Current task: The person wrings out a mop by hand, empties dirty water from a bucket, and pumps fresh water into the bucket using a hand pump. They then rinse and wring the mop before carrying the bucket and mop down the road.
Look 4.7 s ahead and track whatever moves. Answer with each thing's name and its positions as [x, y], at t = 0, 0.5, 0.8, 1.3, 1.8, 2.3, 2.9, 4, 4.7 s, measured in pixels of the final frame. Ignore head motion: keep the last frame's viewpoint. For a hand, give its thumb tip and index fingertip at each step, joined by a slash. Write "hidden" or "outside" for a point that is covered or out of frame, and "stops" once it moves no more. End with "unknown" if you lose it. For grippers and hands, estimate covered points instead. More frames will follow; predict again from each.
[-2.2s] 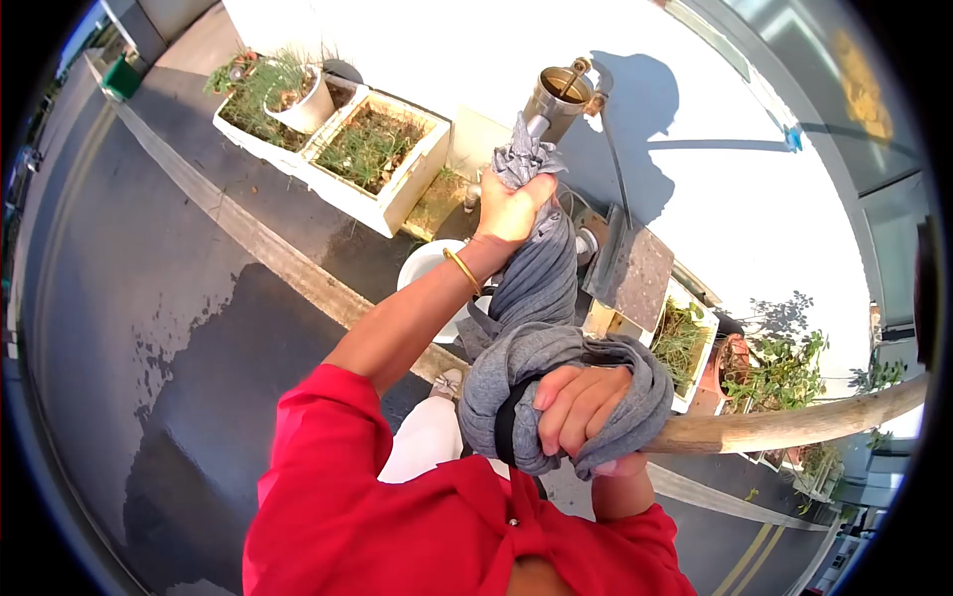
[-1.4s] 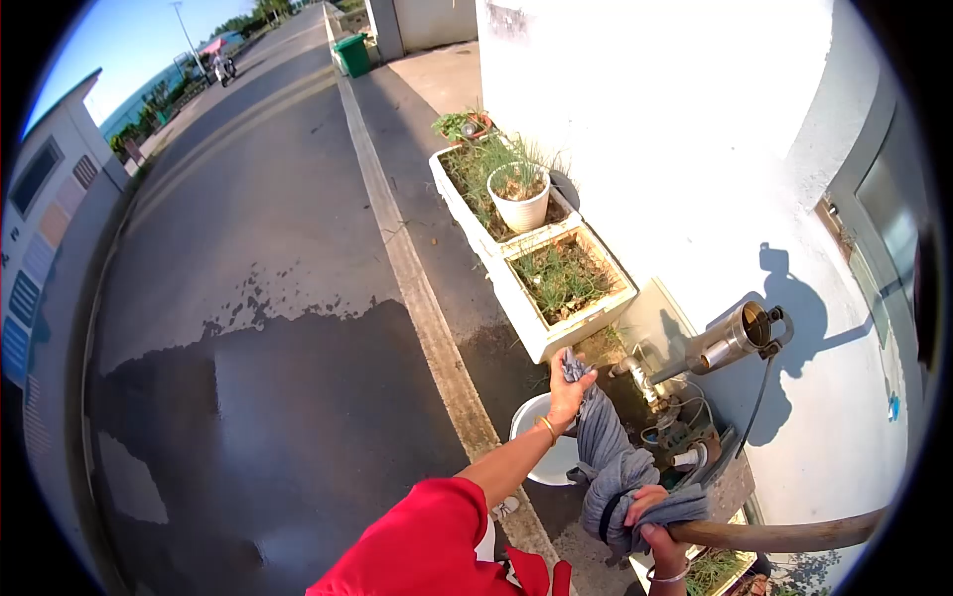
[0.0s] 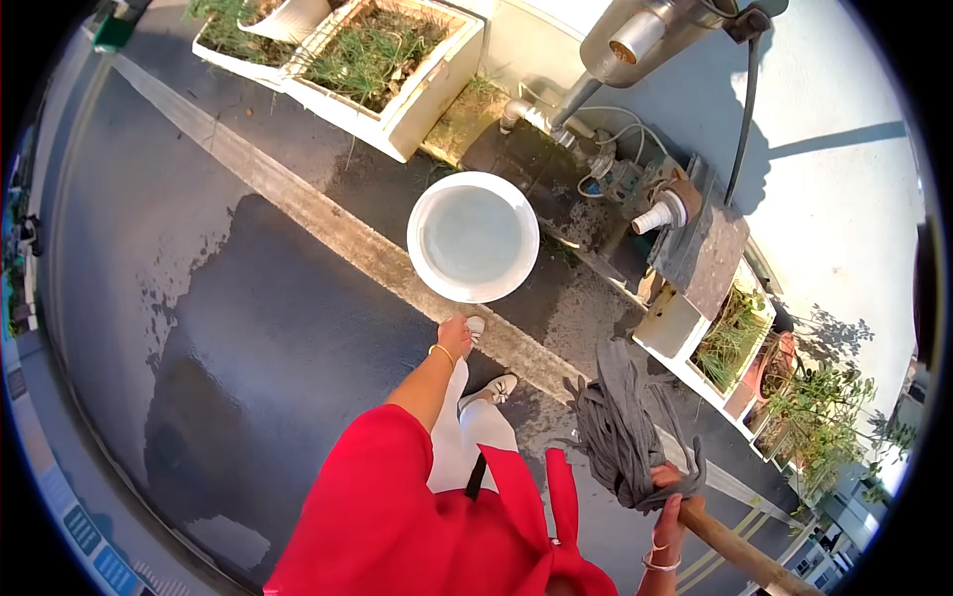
grey cloth mop with wooden handle: [692, 517] [607, 486] [606, 525] outside outside outside outside outside outside
white plastic bucket: [472, 237] [472, 237] [478, 240] [514, 256] [526, 292] [621, 419] [675, 505] [673, 566] [699, 571]
left hand: [462, 311]/[465, 319] [455, 283]/[467, 275] [418, 284]/[420, 292] [446, 235]/[451, 251] [522, 244]/[510, 250] [634, 416]/[633, 418] [669, 512]/[669, 513] [687, 567]/[684, 567] [705, 572]/[704, 575]
right hand: [674, 495]/[661, 484] [614, 489]/[612, 488] [613, 515]/[611, 516] [579, 559]/[578, 562] [515, 589]/[509, 591] outside outside outside outside

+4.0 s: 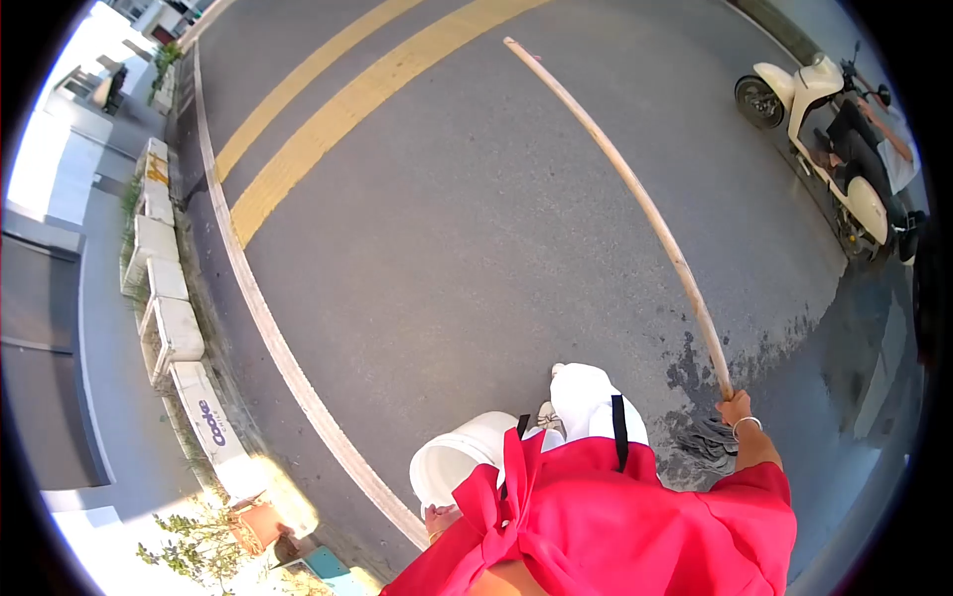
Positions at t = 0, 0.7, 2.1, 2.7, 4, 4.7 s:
grey cloth mop with wooden handle: [682, 268] [467, 52] outside outside outside outside
white plastic bucket: [459, 462] [339, 273] [260, 66] [251, 57] [239, 33] [233, 23]
left hand: [434, 496]/[443, 500] [317, 278]/[318, 277] [244, 63]/[245, 61] [243, 52]/[241, 55] [234, 28]/[233, 30] [230, 18]/[228, 21]
right hand: [718, 400]/[728, 394] [508, 82]/[517, 84] outside outside outside outside

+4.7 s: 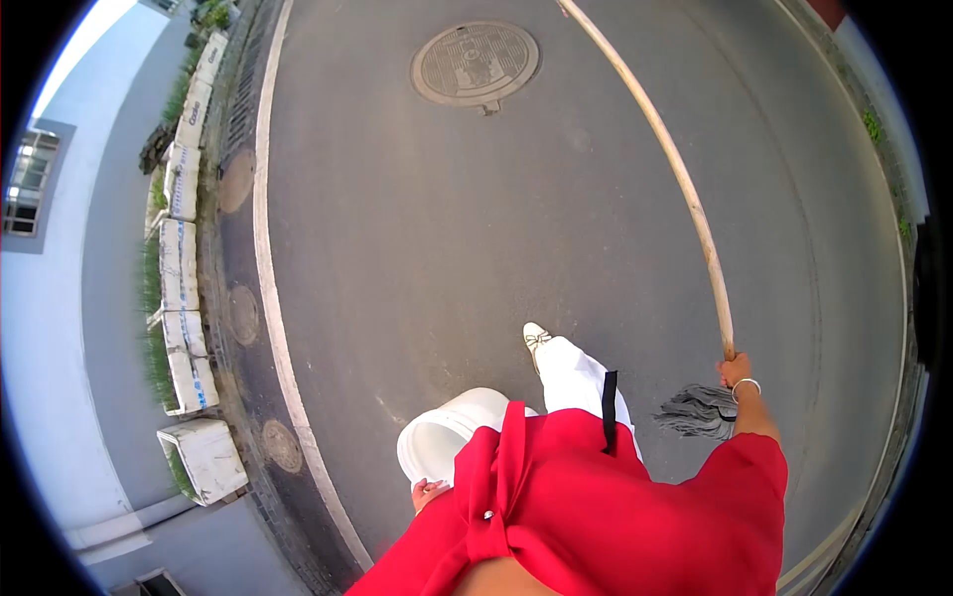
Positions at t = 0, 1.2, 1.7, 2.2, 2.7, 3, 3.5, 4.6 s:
grey cloth mop with wooden handle: [700, 223] outside outside outside outside outside outside outside
white plastic bucket: [451, 438] [301, 71] [299, 6] outside outside outside outside outside
left hand: [445, 476]/[429, 472] [280, 80]/[280, 81] [280, 11]/[282, 11] outside outside outside outside outside
right hand: [719, 359]/[723, 360] outside outside outside outside outside outside outside

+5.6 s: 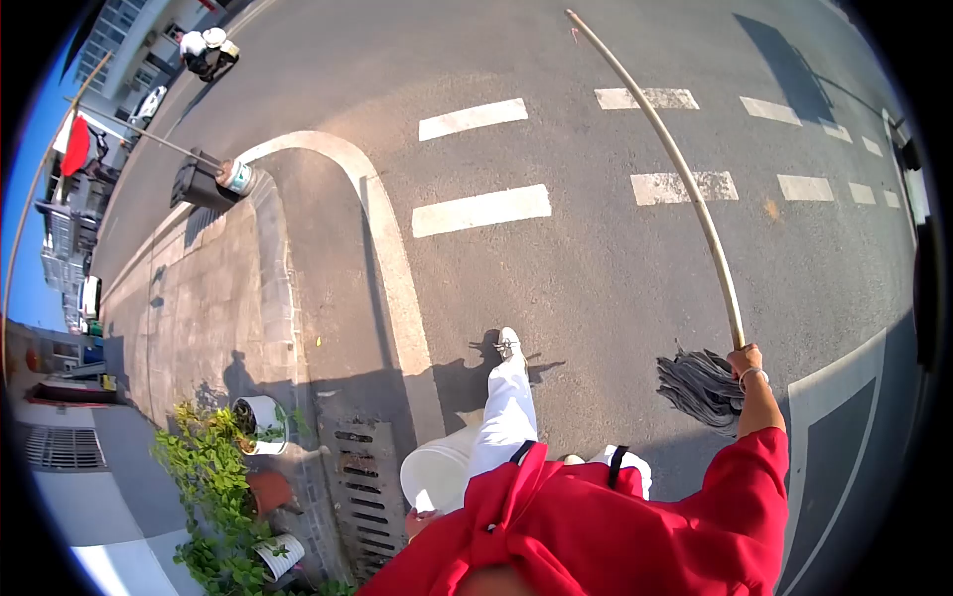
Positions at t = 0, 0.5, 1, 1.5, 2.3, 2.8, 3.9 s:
grey cloth mop with wooden handle: [704, 221] [561, 39] outside outside outside outside outside
white plastic bucket: [439, 472] [366, 266] [330, 153] [314, 73] [312, 39] [291, 33] [287, 23]
left hand: [424, 500]/[423, 502] [352, 292]/[349, 297] [318, 165]/[318, 163] [308, 78]/[307, 76] [294, 44]/[294, 42] [284, 35]/[284, 33] [273, 27]/[273, 26]
right hand: [734, 353]/[734, 354] [588, 118]/[592, 116] [483, 25]/[487, 24] outside outside outside outside

